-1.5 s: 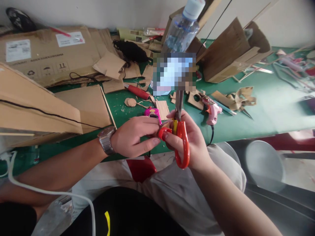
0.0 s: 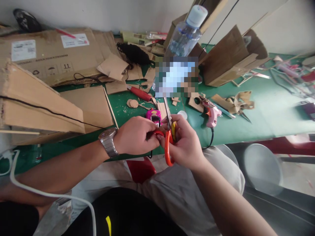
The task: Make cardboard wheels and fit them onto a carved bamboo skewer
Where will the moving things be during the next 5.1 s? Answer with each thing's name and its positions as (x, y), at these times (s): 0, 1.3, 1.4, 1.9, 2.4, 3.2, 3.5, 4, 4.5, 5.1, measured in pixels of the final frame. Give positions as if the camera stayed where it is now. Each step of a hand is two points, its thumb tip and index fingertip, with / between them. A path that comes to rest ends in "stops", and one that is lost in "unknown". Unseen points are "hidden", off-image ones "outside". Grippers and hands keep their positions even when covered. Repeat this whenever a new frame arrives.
red and yellow handled scissors: (170, 129) (183, 126) (186, 126) (191, 118) (190, 118) (189, 117) (189, 115) (188, 114) (182, 118) (174, 128)
red bottle cap: (158, 133) (160, 139) (161, 141) (163, 129) (166, 136) (164, 128) (163, 126) (163, 130) (152, 109) (152, 109)
small round cardboard piece: hidden (167, 131) (169, 134) (166, 120) (170, 128) (162, 119) (165, 119) (165, 121) (153, 103) (153, 102)
left hand: (156, 137)/(156, 141) (162, 142)/(155, 149) (163, 144)/(156, 149) (168, 125)/(165, 127) (170, 136)/(170, 133) (169, 125)/(167, 126) (167, 123)/(166, 125) (171, 127)/(165, 129) (158, 107)/(148, 114) (158, 107)/(154, 111)
right hand: (153, 141)/(164, 127) (158, 157)/(174, 125) (160, 158)/(175, 127) (160, 145)/(182, 118) (167, 154)/(179, 117) (169, 144)/(179, 115) (164, 136)/(179, 114) (164, 141)/(179, 113) (175, 122)/(172, 115) (172, 137)/(166, 130)

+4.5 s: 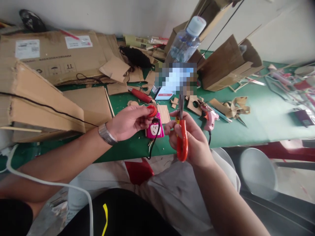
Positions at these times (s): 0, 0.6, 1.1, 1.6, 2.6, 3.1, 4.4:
red and yellow handled scissors: (181, 120) (173, 129) (173, 137) (173, 137) (175, 140) (177, 141) (178, 142)
red bottle cap: (152, 111) (152, 111) (154, 116) (155, 117) (154, 126) (155, 129) (155, 123)
small round cardboard piece: (153, 105) (153, 104) (155, 108) (155, 110) (157, 117) (158, 120) (156, 116)
left hand: (158, 109)/(148, 115) (158, 108)/(154, 112) (162, 112)/(156, 117) (161, 115)/(157, 118) (159, 125)/(159, 126) (161, 129)/(159, 129) (160, 121)/(161, 111)
right hand: (174, 124)/(171, 117) (171, 138)/(165, 132) (167, 145)/(159, 131) (170, 142)/(160, 133) (170, 147)/(162, 134) (173, 149)/(165, 139) (174, 146)/(168, 146)

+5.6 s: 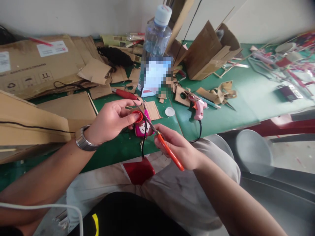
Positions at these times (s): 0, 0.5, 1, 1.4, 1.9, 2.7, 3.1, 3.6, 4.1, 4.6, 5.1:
red and yellow handled scissors: (157, 133) (161, 137) (163, 140) (161, 143) (162, 145) (161, 145) (161, 146) (164, 149) (175, 129) (171, 122) (171, 119)
red bottle cap: (137, 116) (137, 122) (138, 129) (137, 133) (137, 138) (136, 138) (136, 140) (136, 137) (143, 132) (145, 127) (146, 128)
small round cardboard piece: (140, 109) (140, 115) (142, 121) (141, 126) (139, 131) (138, 130) (139, 132) (139, 130) (142, 125) hidden hidden
left hand: (143, 115)/(141, 104) (143, 121)/(141, 99) (141, 130)/(144, 104) (141, 135)/(148, 108) (140, 139)/(147, 113) (139, 140)/(146, 113) (140, 144)/(147, 114) (140, 139)/(139, 102) (147, 133)/(149, 103) (148, 124)/(141, 120) (149, 125)/(139, 123)
right hand: (152, 138)/(152, 141) (154, 145)/(159, 144) (159, 146)/(160, 146) (157, 150)/(156, 148) (158, 152)/(158, 150) (159, 152)/(160, 152) (159, 155)/(158, 153) (159, 157)/(160, 155) (153, 144)/(166, 131) (141, 137)/(164, 124) (142, 139)/(163, 120)

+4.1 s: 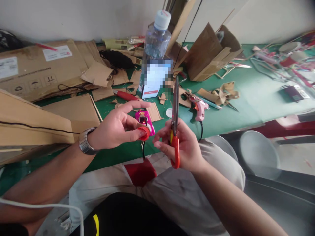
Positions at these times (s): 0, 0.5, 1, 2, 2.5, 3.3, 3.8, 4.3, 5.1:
red and yellow handled scissors: (175, 130) (171, 124) (170, 120) (167, 121) (160, 115) (123, 150) (184, 108) (183, 104) (178, 109)
red bottle cap: (143, 133) (145, 128) (146, 129) (138, 132) (120, 154) (139, 132) (154, 114) (157, 114) (151, 121)
small round cardboard piece: (143, 126) hidden hidden (146, 132) (134, 113) (118, 98) (131, 108) (144, 120) (143, 122)
left hand: (148, 134)/(149, 105) (148, 125)/(141, 121) (149, 127)/(140, 124) (148, 134)/(145, 129) (137, 107)/(133, 105) (128, 96)/(122, 90) (139, 114)/(141, 98) (148, 129)/(153, 107) (154, 133)/(152, 111)
right hand: (153, 145)/(166, 132) (141, 138)/(164, 125) (142, 140)/(163, 121) (145, 146)/(161, 122) (137, 123)/(155, 114) (127, 159)/(120, 149) (153, 119)/(176, 111) (158, 116)/(174, 106) (148, 128)/(167, 108)

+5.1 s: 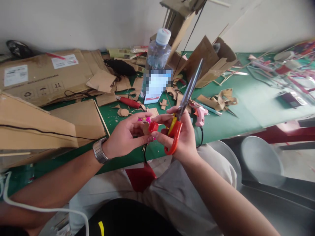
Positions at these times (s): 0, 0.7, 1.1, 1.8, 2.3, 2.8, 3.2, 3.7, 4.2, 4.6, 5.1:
red and yellow handled scissors: (179, 117) (183, 116) (180, 117) (174, 119) (175, 120) (175, 118) (170, 120) (173, 121) (175, 120) (176, 122) (176, 124)
red bottle cap: (154, 127) (152, 127) (150, 129) (151, 133) (153, 132) (153, 132) (150, 131) (146, 134) stops
left hand: (156, 138)/(153, 117) (152, 140)/(152, 118) (153, 140)/(151, 125) (154, 142)/(155, 126) (152, 140)/(155, 127) (153, 138)/(153, 130) (151, 135)/(150, 130) (150, 132)/(148, 127) (153, 133)/(151, 125) (153, 132)/(149, 126) (149, 131)/(144, 127)
right hand: (151, 134)/(168, 115) (150, 136)/(172, 115) (149, 138)/(170, 117) (150, 133)/(167, 117) (151, 132)/(169, 116) (151, 131)/(168, 116) (146, 134)/(163, 118) (150, 140)/(164, 118) (151, 132)/(167, 118) (151, 134)/(166, 121) (152, 135)/(167, 123)

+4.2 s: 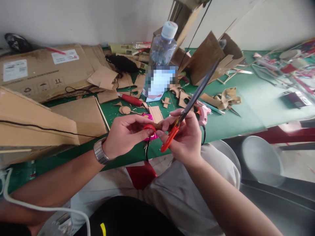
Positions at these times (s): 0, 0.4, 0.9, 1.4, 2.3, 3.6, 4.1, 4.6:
red and yellow handled scissors: (180, 119) (181, 120) (182, 122) (181, 122) (156, 129) (157, 130) (157, 129) (171, 126)
red bottle cap: (150, 129) (151, 128) (150, 130) (150, 132) (134, 111) (136, 117) (135, 114) (134, 109)
small round cardboard piece: (155, 125) hidden hidden hidden (137, 106) hidden (139, 108) (137, 104)
left hand: (156, 132)/(155, 124) (157, 131)/(152, 124) (153, 130)/(148, 126) (153, 133)/(152, 128) (139, 110)/(133, 107) (144, 117)/(136, 110) (142, 113)/(135, 110) (139, 105)/(135, 105)
right hand: (155, 131)/(172, 116) (155, 132)/(171, 119) (155, 134)/(172, 121) (157, 135)/(171, 122) (150, 141)/(150, 129) (153, 140)/(152, 128) (151, 140)/(150, 127) (162, 128)/(157, 121)

